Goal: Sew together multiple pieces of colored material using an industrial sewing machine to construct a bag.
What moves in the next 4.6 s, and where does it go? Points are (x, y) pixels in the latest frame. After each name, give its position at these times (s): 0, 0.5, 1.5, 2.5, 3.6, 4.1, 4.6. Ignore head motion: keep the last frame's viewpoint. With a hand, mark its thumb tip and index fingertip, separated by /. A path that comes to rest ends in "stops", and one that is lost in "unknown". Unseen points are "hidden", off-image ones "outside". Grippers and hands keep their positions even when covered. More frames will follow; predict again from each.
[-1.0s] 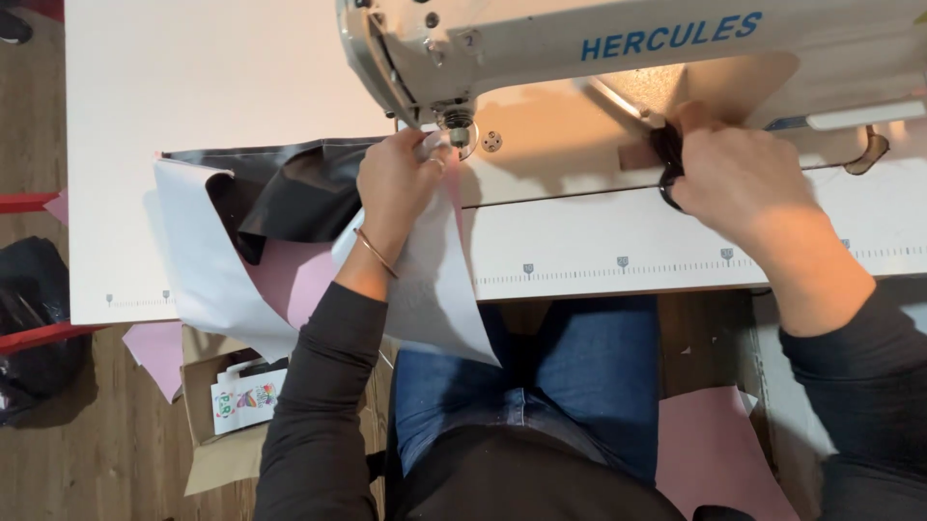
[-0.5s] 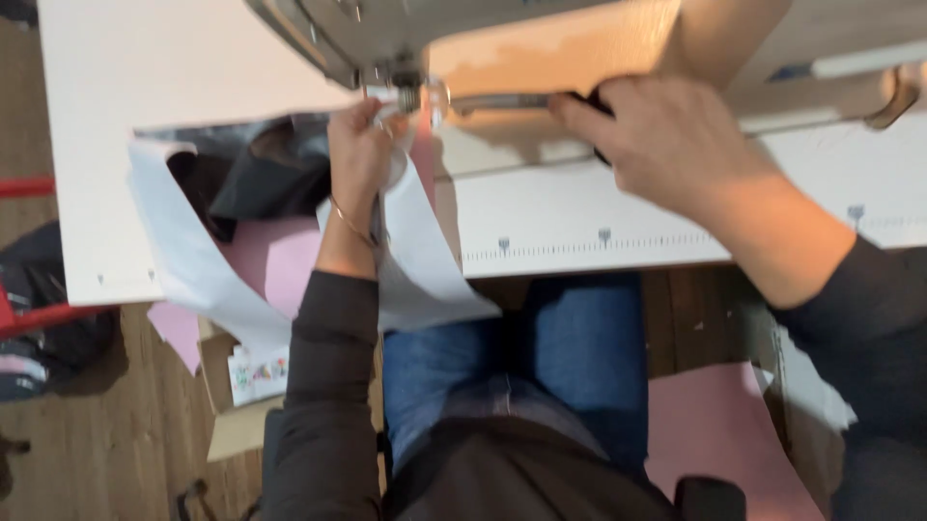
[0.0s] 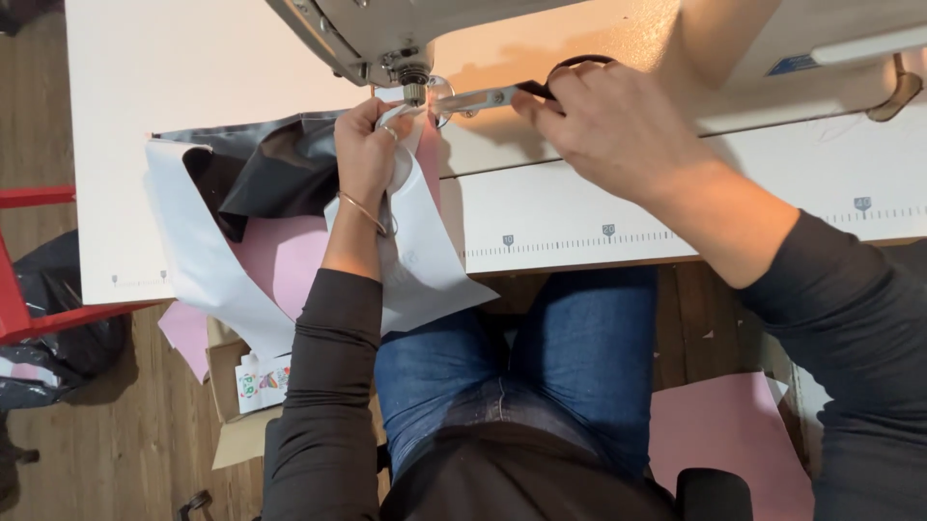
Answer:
black-handled scissors: (521, 95) (525, 108) (509, 98) (495, 145) (513, 98) (506, 100) (516, 100)
left hand: (399, 127)/(405, 123) (383, 113)/(390, 104) (383, 119)/(396, 114) (398, 118)/(402, 120) (404, 120)/(402, 115) (406, 119)/(406, 114) (410, 122)/(409, 117)
right hand: (549, 111)/(525, 90) (556, 126)/(520, 96) (527, 126)/(510, 88) (519, 154)/(504, 147) (540, 108)/(526, 110) (528, 115)/(513, 108) (547, 127)/(535, 113)

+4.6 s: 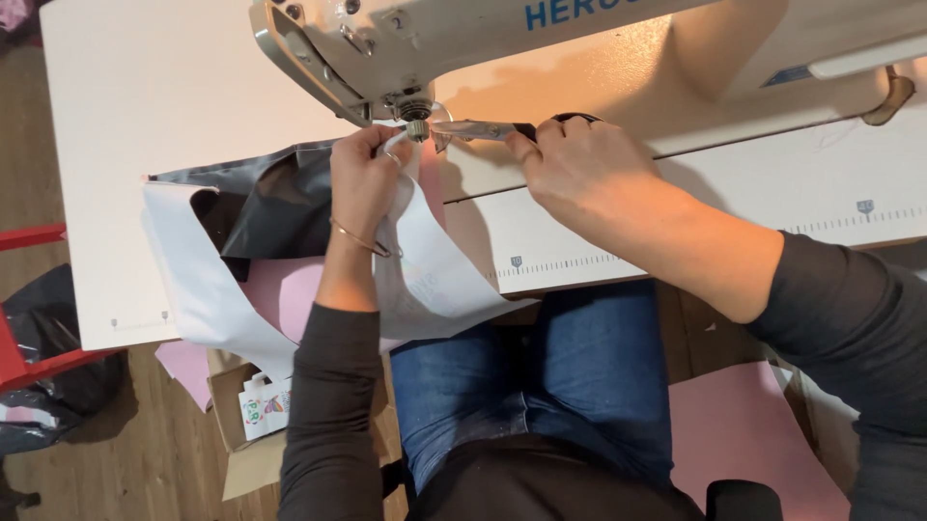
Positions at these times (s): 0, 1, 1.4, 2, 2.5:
black-handled scissors: (519, 132) (587, 91) stops
black, white and pink partly sewn bag: (311, 253) (353, 228) (352, 235) (324, 230) (320, 221)
left hand: (409, 153)/(407, 148) (342, 251)/(347, 250) (272, 166)/(300, 211) (337, 159)/(317, 143) (358, 150)/(307, 117)
right hand: (549, 155)/(536, 142) (449, 148)/(476, 122) (493, 136)/(482, 135) (441, 180)/(429, 145) (444, 189)/(445, 141)

